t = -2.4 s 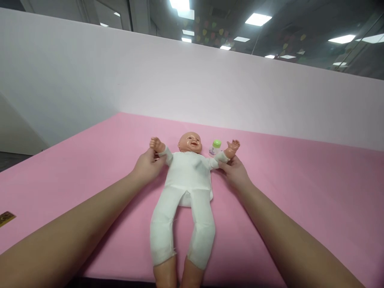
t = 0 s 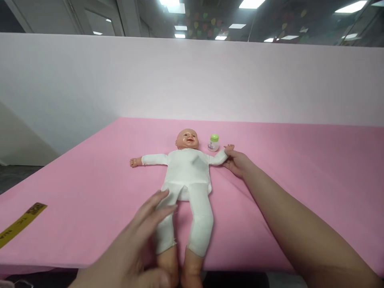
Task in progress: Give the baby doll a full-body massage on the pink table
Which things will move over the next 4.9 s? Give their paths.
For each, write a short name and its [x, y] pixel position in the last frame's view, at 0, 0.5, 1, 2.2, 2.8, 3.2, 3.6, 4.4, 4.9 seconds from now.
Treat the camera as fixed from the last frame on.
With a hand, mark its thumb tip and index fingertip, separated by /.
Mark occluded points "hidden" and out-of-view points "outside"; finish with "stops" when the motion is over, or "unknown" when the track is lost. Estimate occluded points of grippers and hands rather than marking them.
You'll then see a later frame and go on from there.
left hand: [167, 259]/[173, 205] [167, 279]/[166, 228] unknown
right hand: [225, 151]/[225, 147] [225, 151]/[225, 146] [224, 150]/[227, 142] [214, 156]/[214, 148] [222, 152]/[221, 151] [209, 162]/[205, 154] [210, 165]/[200, 156] [218, 155]/[217, 152] [216, 152]/[212, 153]

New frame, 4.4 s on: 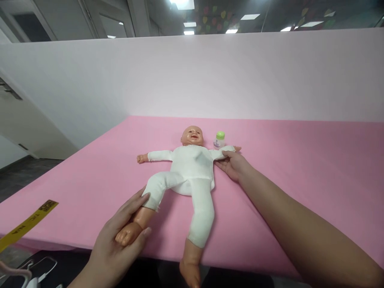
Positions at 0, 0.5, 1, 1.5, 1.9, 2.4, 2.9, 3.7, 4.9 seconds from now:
left hand: [148, 225]/[146, 193] [149, 225]/[149, 196] [152, 228]/[154, 194] [175, 183]/[173, 164] [159, 214]/[159, 185] [150, 242]/[151, 215] [165, 225]/[169, 196] [168, 208]/[167, 184] [176, 185]/[169, 159]
right hand: [223, 152]/[222, 149] [220, 149]/[218, 150] [212, 164]/[202, 156] [208, 168]/[197, 160] [220, 152]/[222, 145] [229, 147]/[225, 149] [215, 156]/[209, 140] [217, 151]/[214, 143] [213, 158]/[204, 147]

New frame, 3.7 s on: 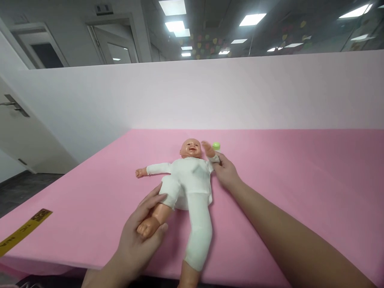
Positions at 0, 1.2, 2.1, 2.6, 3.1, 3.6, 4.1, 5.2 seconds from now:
left hand: [165, 222]/[164, 197] [173, 198]/[167, 172] [153, 236]/[151, 203] [154, 237]/[152, 203] [176, 195]/[174, 171] [170, 215]/[167, 185] [155, 265]/[154, 227] [159, 229]/[158, 195]
right hand: [213, 163]/[210, 155] [210, 169]/[201, 159] [220, 157]/[217, 158] [217, 158]/[215, 158] [209, 171]/[201, 159] [216, 162]/[216, 158] [220, 160]/[217, 161] [212, 169]/[206, 162]

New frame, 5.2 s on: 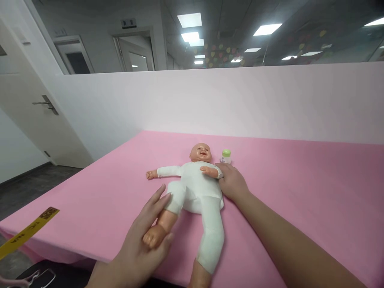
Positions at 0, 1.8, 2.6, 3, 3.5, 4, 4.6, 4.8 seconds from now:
left hand: [167, 228]/[168, 195] [170, 174]/[168, 162] [166, 164]/[160, 156] [171, 161]/[168, 162] [172, 160]/[172, 161] unknown
right hand: [220, 175]/[214, 167] [237, 168]/[248, 158] outside/[190, 264] outside/[195, 253] outside/[213, 246] [222, 244]/[226, 223] [205, 199]/[205, 183] [207, 200]/[206, 184]

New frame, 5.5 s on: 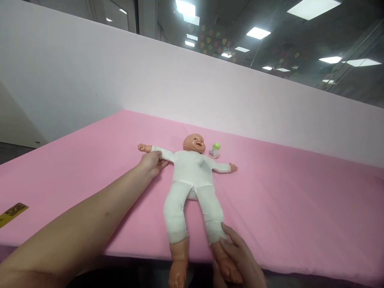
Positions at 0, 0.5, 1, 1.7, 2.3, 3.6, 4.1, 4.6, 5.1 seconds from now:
left hand: [163, 154]/[161, 150] [171, 152]/[169, 145] [184, 165]/[192, 154] [170, 151]/[170, 150] [165, 147]/[164, 147] [183, 166]/[186, 159] [168, 150]/[168, 151] [171, 151]/[168, 147] [187, 163]/[189, 155]
right hand: [220, 258]/[222, 237] [220, 242]/[222, 223] [208, 191]/[213, 177] [222, 230]/[226, 214] [212, 257]/[213, 240] [212, 200]/[217, 186] [223, 257]/[223, 239] [210, 264]/[213, 244] [217, 234]/[219, 217]

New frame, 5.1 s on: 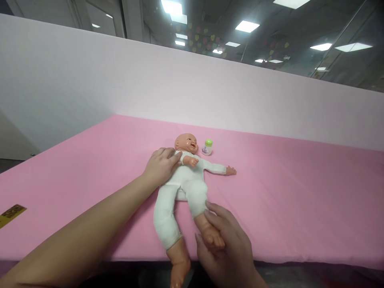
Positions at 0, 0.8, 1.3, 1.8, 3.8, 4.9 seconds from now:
left hand: [179, 162]/[181, 154] [179, 164]/[184, 154] [158, 150]/[156, 149] unknown
right hand: [207, 231]/[207, 214] [197, 199]/[197, 184] [208, 252]/[209, 231] [207, 252]/[203, 235] [203, 230]/[203, 208] [205, 257]/[208, 230]

